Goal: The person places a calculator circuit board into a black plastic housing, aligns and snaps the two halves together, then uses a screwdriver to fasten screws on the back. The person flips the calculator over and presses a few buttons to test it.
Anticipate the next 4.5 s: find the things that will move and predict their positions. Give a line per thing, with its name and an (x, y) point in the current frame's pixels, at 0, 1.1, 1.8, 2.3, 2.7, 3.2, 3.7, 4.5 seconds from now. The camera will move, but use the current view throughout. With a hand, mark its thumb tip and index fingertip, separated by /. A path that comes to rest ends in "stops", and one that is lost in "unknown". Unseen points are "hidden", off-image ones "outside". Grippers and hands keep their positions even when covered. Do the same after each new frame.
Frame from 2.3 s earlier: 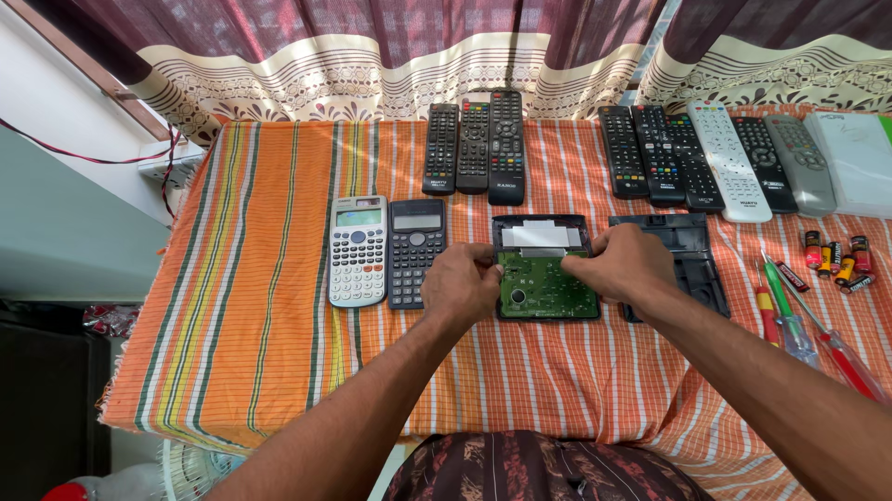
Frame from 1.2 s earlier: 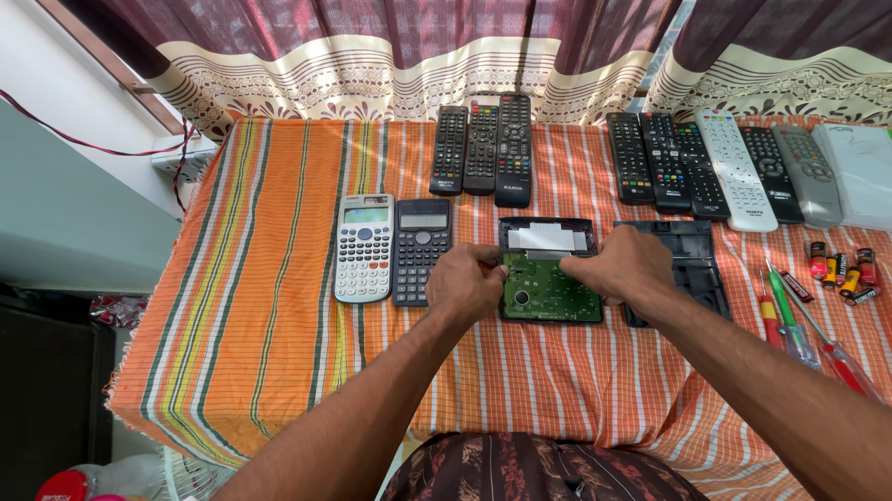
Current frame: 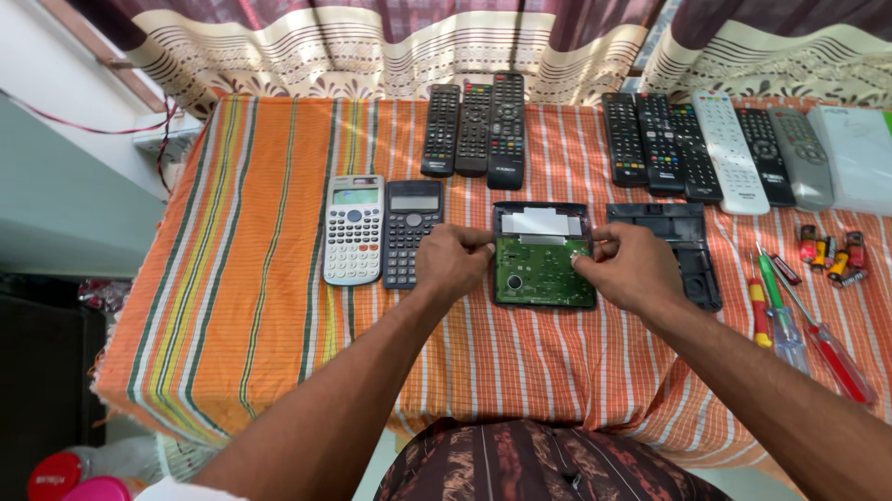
black calculator housing with green circuit board: (544, 256) (547, 256) (548, 256) (559, 267) (560, 271) (562, 268) (561, 260) (561, 241)
right hand: (579, 264)/(595, 242) (574, 261)/(595, 254) (577, 259)/(601, 240) (603, 279)/(601, 240) (608, 282)/(600, 246) (608, 279)/(601, 246) (604, 263)/(603, 247) (599, 252)/(598, 235)

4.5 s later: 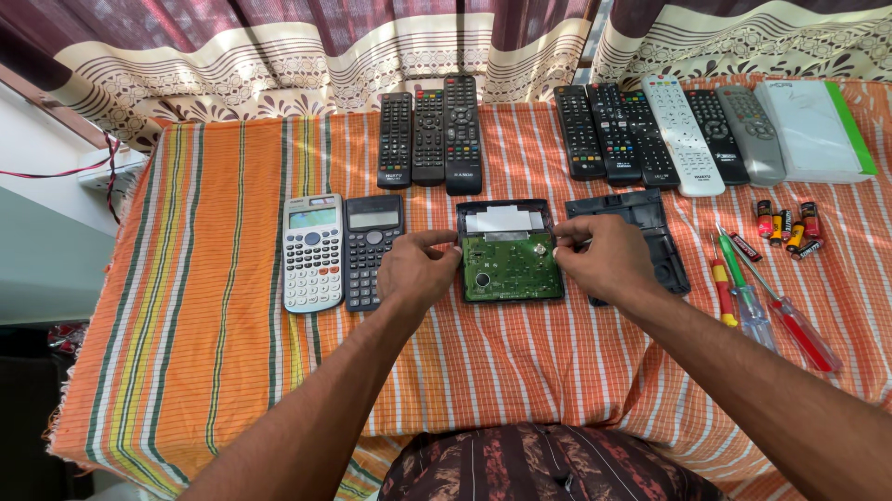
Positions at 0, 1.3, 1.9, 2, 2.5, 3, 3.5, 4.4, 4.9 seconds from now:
black calculator housing with green circuit board: (509, 252) (494, 287) stops
black plastic calculator back cover: (637, 234) (624, 242) (620, 235) (614, 235) (549, 233) (523, 229) (527, 206) (523, 179) (501, 174)
left hand: (455, 252)/(454, 239) (598, 248)/(557, 218) (566, 244)/(553, 203) (557, 245)/(548, 204) (489, 243)/(487, 208) (461, 236)/(459, 201) (464, 237)/(460, 200) (484, 216)/(457, 170) (500, 202)/(435, 166)
right hand: (559, 252)/(558, 234) (660, 239)/(672, 214) (656, 229)/(667, 199) (652, 224)/(661, 197) (607, 192)/(605, 191) (580, 205)/(567, 199) (589, 189)/(579, 183) (585, 160)/(574, 152) (552, 151)/(542, 156)

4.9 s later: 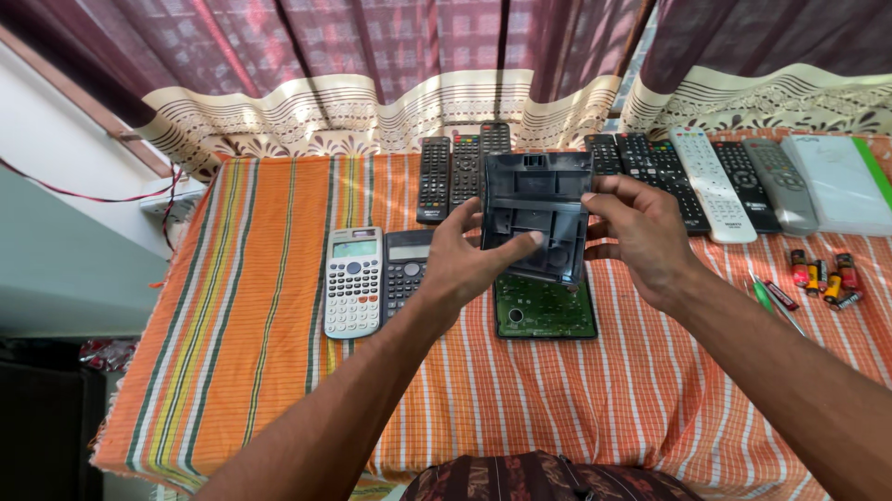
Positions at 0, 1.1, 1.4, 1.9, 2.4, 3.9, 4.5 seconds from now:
black plastic calculator back cover: (537, 217) (510, 207) (510, 217) (522, 241) (540, 248) (542, 290) (543, 289)
left hand: (536, 244)/(471, 207) (490, 194)/(542, 217) (461, 190)/(540, 212) (465, 224)/(483, 214) (495, 241)/(486, 226) (497, 281)/(488, 275) (499, 280)/(488, 274)
right hand: (586, 199)/(575, 202) (563, 208)/(548, 225) (564, 210)/(548, 225) (577, 219)/(560, 233) (590, 230)/(586, 229) (586, 279)/(587, 276) (584, 276)/(584, 275)

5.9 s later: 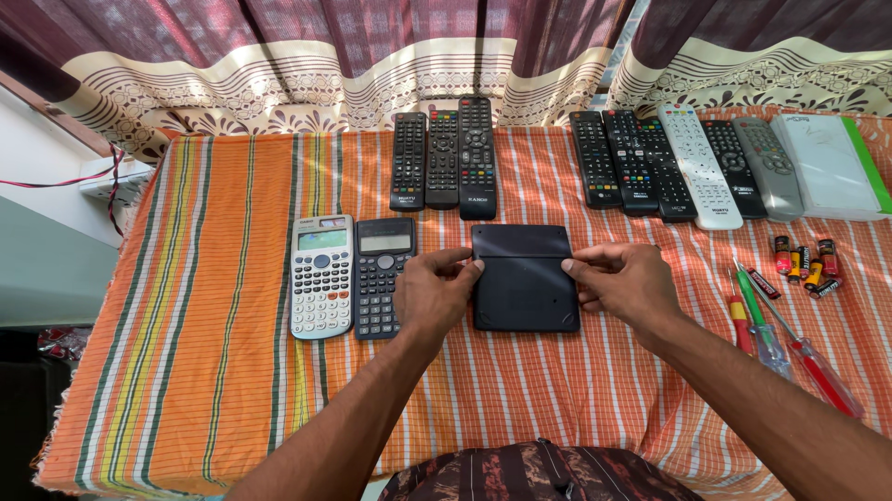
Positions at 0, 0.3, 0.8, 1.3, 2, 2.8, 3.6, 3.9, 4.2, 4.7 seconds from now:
black plastic calculator back cover: (524, 278) (525, 277) (522, 280) (521, 282) (523, 285) (524, 287) (530, 279) (529, 280) (530, 281) (544, 274)
left hand: (478, 269)/(469, 261) (480, 267)/(469, 257) (479, 272)/(467, 265) (475, 274)/(474, 273) (473, 266)/(469, 262) (474, 265)/(473, 259) (477, 243)/(471, 239) (477, 228)/(479, 235) (475, 230)/(479, 248) (500, 238)/(492, 245)
right hand: (571, 267)/(571, 265) (571, 266)/(571, 263) (570, 272)/(575, 261) (568, 254)/(567, 270) (565, 251)/(564, 264) (566, 234)/(561, 257) (572, 225)/(567, 247) (567, 221)/(558, 247) (563, 218)/(549, 239) (556, 197)/(539, 223)

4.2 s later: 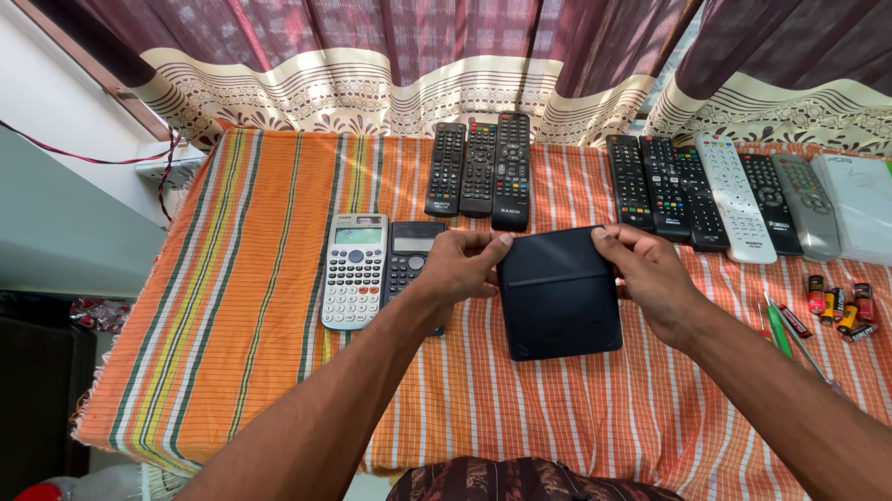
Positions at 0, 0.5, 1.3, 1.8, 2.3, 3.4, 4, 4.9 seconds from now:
black plastic calculator back cover: (559, 292) (575, 287) (566, 280) (545, 243) (544, 242) (560, 230) (549, 247) (538, 243)
left hand: (509, 237)/(510, 256) (535, 247)/(524, 254) (539, 238)/(534, 236) (494, 218)/(495, 215) (489, 229)/(490, 228) (503, 229)/(489, 214) (504, 225)/(495, 219) (504, 243)/(490, 236)
right hand: (598, 233)/(582, 253) (594, 213)/(574, 236) (574, 221)/(571, 228) (585, 256)/(584, 244) (583, 261)/(589, 237) (580, 258)/(570, 260) (576, 262)/(565, 269) (569, 262)/(571, 240)

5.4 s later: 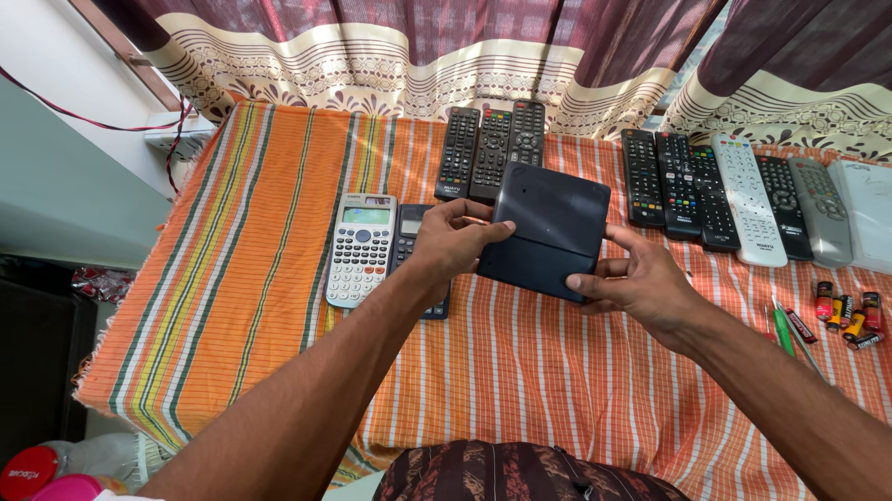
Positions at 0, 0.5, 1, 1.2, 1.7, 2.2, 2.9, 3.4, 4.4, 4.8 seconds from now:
black plastic calculator back cover: (545, 231) (559, 224) (556, 229) (561, 227) (562, 250) (574, 260) (568, 264) stops
left hand: (506, 228)/(497, 221) (520, 259)/(502, 200) (517, 267)/(499, 204) (518, 262)/(501, 202) (508, 264)/(514, 215) (517, 267)/(520, 233) (510, 291)/(520, 242) (514, 293)/(510, 252) (513, 291)/(512, 255) (518, 258)/(511, 254)
right hand: (569, 281)/(584, 229) (582, 275)/(596, 225) (578, 282)/(595, 228) (579, 281)/(593, 228) (606, 265)/(593, 285) (615, 279)/(605, 302) (611, 282)/(615, 304) (576, 272)/(601, 236) (572, 273)/(584, 244) (574, 273)/(599, 223)

